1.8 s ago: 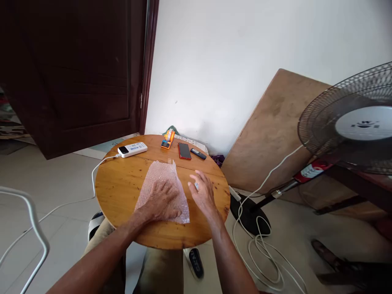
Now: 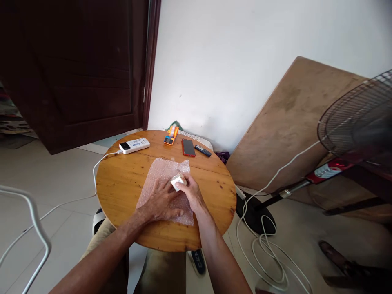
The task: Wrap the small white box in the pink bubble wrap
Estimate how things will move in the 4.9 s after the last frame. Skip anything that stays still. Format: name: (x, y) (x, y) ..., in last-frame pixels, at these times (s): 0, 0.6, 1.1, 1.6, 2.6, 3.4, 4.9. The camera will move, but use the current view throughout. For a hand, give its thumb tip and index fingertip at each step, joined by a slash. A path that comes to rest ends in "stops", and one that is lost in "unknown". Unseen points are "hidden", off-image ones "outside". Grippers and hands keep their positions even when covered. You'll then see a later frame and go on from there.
small white box: (178, 181) (174, 186) (169, 188) (169, 188) (170, 186) (173, 183) (171, 187)
pink bubble wrap sheet: (167, 191) (167, 191) (167, 191) (167, 191) (166, 190) (170, 177) (171, 181)
left hand: (181, 214)/(183, 189) (159, 202)/(159, 185) (159, 203)/(160, 184) (158, 203)/(160, 184) (153, 212)/(157, 217) (164, 180)/(165, 182) (170, 187)/(169, 185)
right hand: (175, 184)/(177, 177) (171, 191)/(174, 178) (170, 194)/(170, 180) (169, 194)/(169, 179) (171, 194)/(171, 176) (174, 191)/(176, 177) (180, 190)/(174, 191)

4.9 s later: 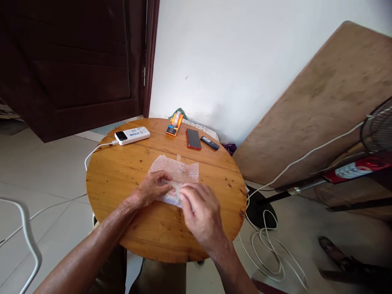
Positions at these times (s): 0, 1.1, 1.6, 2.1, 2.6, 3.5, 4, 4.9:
small white box: (175, 191) (169, 191) (173, 193) (177, 195) (181, 196) (181, 195) (179, 195) hidden
pink bubble wrap sheet: (174, 179) (170, 178) (177, 177) (180, 177) (181, 188) (180, 186) (178, 184) (173, 181)
left hand: (172, 186)/(172, 183) (147, 184)/(143, 187) (167, 185)/(162, 186) (169, 196)/(173, 204) (171, 194)/(175, 196) (172, 195)/(175, 198) (173, 195)/(175, 199) (172, 200)/(180, 189)
right hand: (185, 193)/(178, 193) (170, 196)/(164, 191) (170, 196)/(165, 176) (180, 201)/(173, 177) (190, 197)/(193, 185) (188, 190)/(191, 198) (182, 191)/(186, 192) (181, 198)/(180, 176)

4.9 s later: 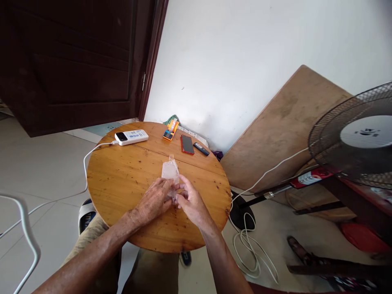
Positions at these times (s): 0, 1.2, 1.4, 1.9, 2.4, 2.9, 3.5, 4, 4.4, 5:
pink bubble wrap sheet: (171, 180) (172, 182) (173, 183) (171, 185) (171, 184) (171, 183) (172, 177) (169, 180) (171, 188) (167, 194)
left hand: (169, 198)/(176, 187) (168, 190)/(170, 190) (169, 191)/(170, 190) (169, 190)/(175, 185) (170, 191)/(177, 187) (170, 190)/(176, 187) (165, 187)/(170, 182) (164, 186)/(161, 174) (164, 188)/(169, 174) (152, 196)/(163, 184)
right hand: (177, 195)/(177, 175) (188, 170)/(182, 169) (183, 167)/(181, 167) (171, 176)/(170, 176) (174, 168)/(176, 170) (173, 166)/(177, 169) (176, 165)/(178, 165) (176, 173)/(178, 172) (178, 190)/(179, 191) (175, 203)/(169, 206)

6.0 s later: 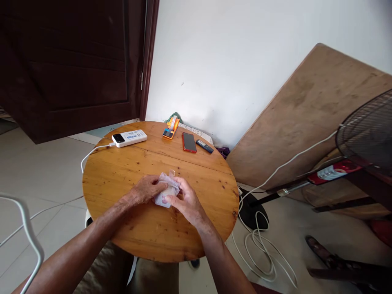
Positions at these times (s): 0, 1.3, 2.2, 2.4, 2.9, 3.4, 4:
left hand: (167, 184)/(167, 188) (169, 195)/(173, 182) (169, 190)/(172, 181) (168, 187)/(170, 180) (166, 182)/(167, 177) stops
right hand: (166, 195)/(169, 180) (173, 184)/(173, 176) (172, 178)/(169, 179) (172, 180)/(168, 180) (171, 181)/(164, 180) (172, 181)/(164, 180) (170, 184)/(163, 183)

